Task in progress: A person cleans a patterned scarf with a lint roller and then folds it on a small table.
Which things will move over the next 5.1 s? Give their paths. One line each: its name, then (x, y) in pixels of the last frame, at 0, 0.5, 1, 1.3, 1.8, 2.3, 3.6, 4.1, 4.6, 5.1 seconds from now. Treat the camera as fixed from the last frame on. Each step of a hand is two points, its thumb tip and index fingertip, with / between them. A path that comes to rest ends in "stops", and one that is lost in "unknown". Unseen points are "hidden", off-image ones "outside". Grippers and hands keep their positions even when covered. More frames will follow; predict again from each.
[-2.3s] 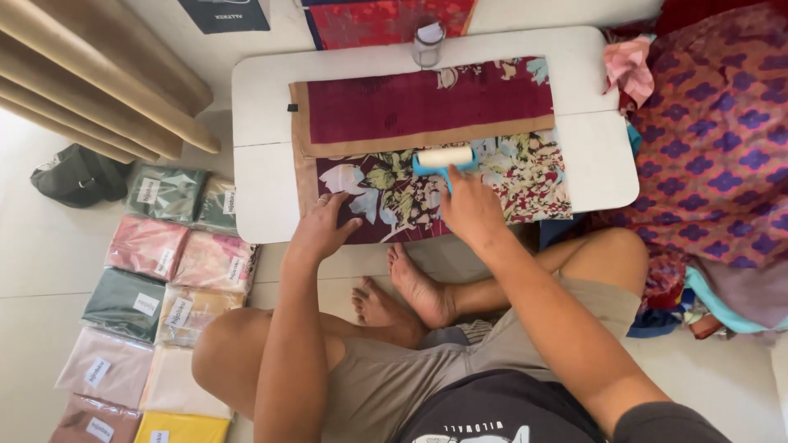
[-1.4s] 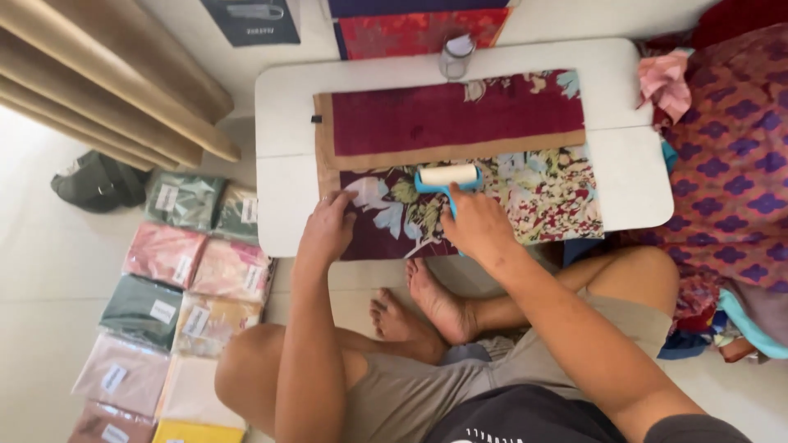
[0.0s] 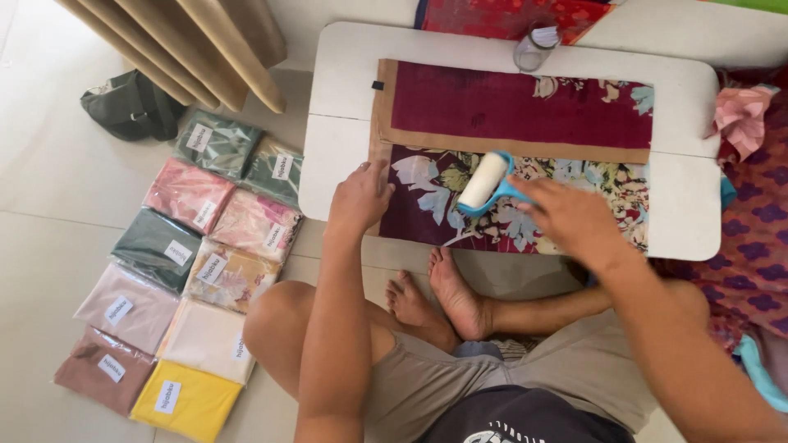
maroon floral scarf: (511, 158) (511, 158) (511, 158) (511, 158) (511, 158) (511, 158) (511, 158) (511, 158) (516, 160) (521, 198)
blue lint roller: (491, 185) (387, 168) (564, 192) (665, 200) (658, 237) (493, 228) outside hidden hidden hidden
left hand: (390, 186)/(385, 164) (359, 172)/(373, 141) (386, 194)/(391, 167) (392, 192)/(394, 164) (378, 199)/(390, 168) (387, 180)/(383, 164) (449, 273)/(463, 202) (413, 228)/(432, 212) (392, 230)/(403, 228) (388, 245)/(395, 239)
right hand: (521, 206)/(506, 185) (420, 176)/(403, 161) (611, 201)/(595, 184) (708, 213)/(695, 192) (708, 253)/(691, 230) (528, 239)/(516, 224) outside (605, 259)/(610, 223) (635, 259)/(628, 252) (667, 284)/(650, 271)

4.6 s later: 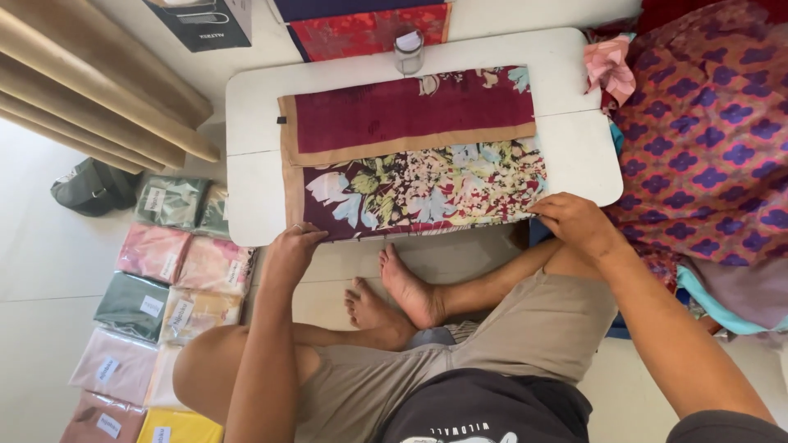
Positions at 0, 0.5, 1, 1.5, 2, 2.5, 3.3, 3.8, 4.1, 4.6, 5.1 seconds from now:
maroon floral scarf: (412, 154) (414, 187) (413, 163) (413, 163) (409, 154) stops
blue lint roller: hidden hidden outside outside outside outside outside (402, 143) (460, 131) (523, 123) (501, 125)
left hand: (318, 242)/(327, 238) (297, 254)/(305, 248) (296, 156)/(302, 149) (295, 138)/(298, 133) (290, 122)/(282, 111) (355, 151)/(334, 123) (335, 176)/(340, 149) (336, 192)/(334, 140) stops
right hand: (540, 218)/(533, 213) (560, 233)/(546, 225) (545, 132)/(539, 125) (542, 103)/(539, 99) (535, 97)/(566, 71) (479, 130)/(499, 97) outside (426, 133)/(414, 124) (487, 118)/(474, 110) (554, 112)/(541, 103) (533, 115)/(519, 105)

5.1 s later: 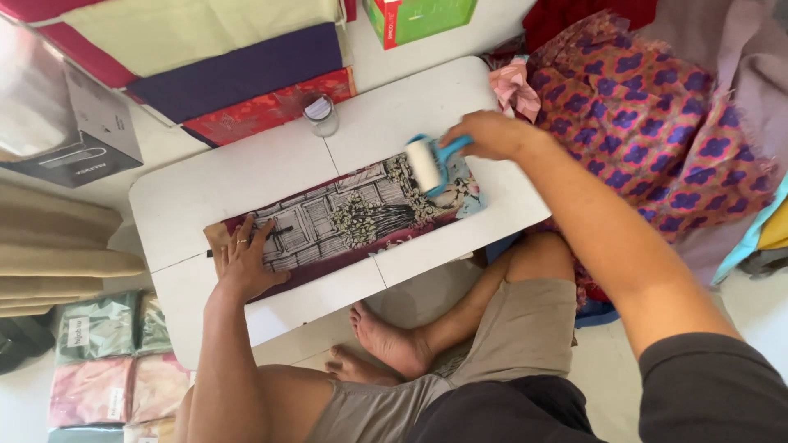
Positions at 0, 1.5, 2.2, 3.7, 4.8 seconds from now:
blue lint roller: (431, 162) (441, 139) (392, 223) (287, 261) (299, 218)
left hand: (286, 280)/(270, 224) (269, 261)/(253, 228) (273, 280)/(252, 236) (196, 278)/(188, 258) (227, 277)/(207, 252)
right hand: (459, 154)/(443, 147) (453, 157)/(452, 141) (423, 236)/(406, 216) (279, 264)/(263, 266) (304, 225)/(284, 221)

